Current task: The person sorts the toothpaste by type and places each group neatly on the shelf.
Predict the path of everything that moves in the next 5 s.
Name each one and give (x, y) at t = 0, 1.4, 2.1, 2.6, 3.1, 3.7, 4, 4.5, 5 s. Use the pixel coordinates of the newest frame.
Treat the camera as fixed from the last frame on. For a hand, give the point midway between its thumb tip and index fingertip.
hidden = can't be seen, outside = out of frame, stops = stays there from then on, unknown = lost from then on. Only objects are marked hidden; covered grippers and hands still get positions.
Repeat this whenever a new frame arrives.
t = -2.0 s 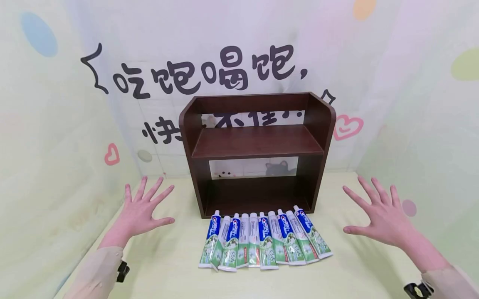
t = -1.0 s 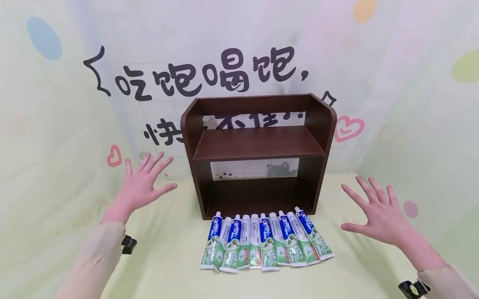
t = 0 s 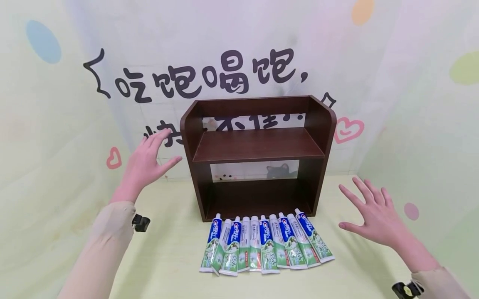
left hand: (168, 145) (180, 122) stops
right hand: (330, 205) (314, 210) (306, 217) (304, 220) (301, 223) (301, 230) stops

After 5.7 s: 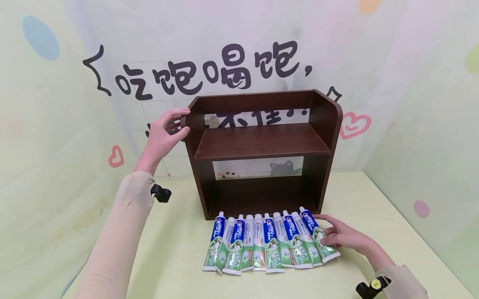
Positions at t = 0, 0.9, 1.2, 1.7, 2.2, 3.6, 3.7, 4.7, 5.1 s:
blue and green Crest toothpaste tube: (318, 235) (302, 216) (298, 206) (287, 179) (269, 147) (223, 123) (221, 123) (207, 130) (206, 131)
right hand: (307, 226) (295, 212) (290, 202) (279, 177) (263, 147) (217, 123) (216, 124) (204, 129) (202, 132)

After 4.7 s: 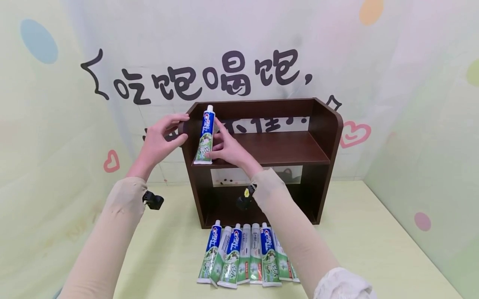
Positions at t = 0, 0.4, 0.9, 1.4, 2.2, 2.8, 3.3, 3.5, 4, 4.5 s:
blue and green Crest toothpaste tube: (206, 136) (204, 137) (202, 141) (202, 144) stops
right hand: (202, 135) (201, 138) (199, 143) (196, 148) (196, 150) (196, 150) (195, 150) (195, 150) (200, 144) (213, 136)

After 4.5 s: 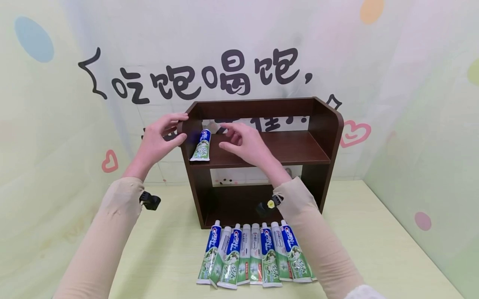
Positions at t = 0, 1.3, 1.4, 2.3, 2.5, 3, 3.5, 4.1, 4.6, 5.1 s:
right hand: (212, 136) (260, 165) (263, 169) (275, 203) (276, 207) (278, 218) (279, 226) (281, 235) (283, 241) (282, 246)

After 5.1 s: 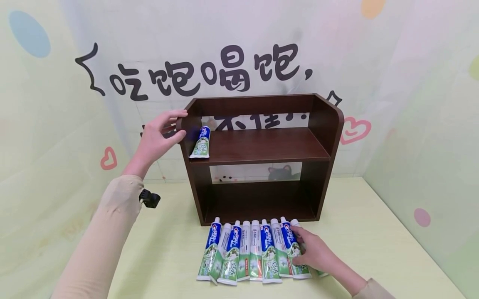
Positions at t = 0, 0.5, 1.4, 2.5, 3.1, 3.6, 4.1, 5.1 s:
blue and green Crest toothpaste tube: (293, 249) (293, 249) (292, 252) (292, 251) (293, 250) (288, 239) (283, 213) (263, 159)
right hand: (281, 243) (281, 243) (282, 240) (281, 241) (282, 239) (277, 228) (274, 205) (257, 153)

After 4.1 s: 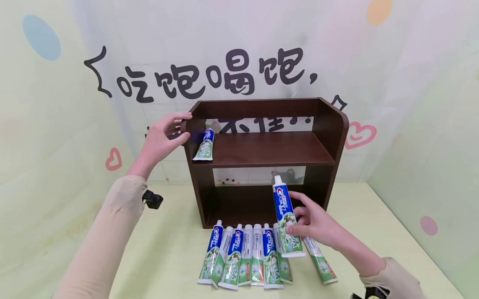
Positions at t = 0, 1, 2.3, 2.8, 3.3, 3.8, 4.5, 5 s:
blue and green Crest toothpaste tube: (286, 218) (267, 163) (239, 131) (234, 134) (234, 134) (234, 136) (235, 139) (235, 141)
right hand: (277, 209) (261, 156) (234, 127) (229, 129) (229, 132) (230, 135) (228, 140) (229, 141)

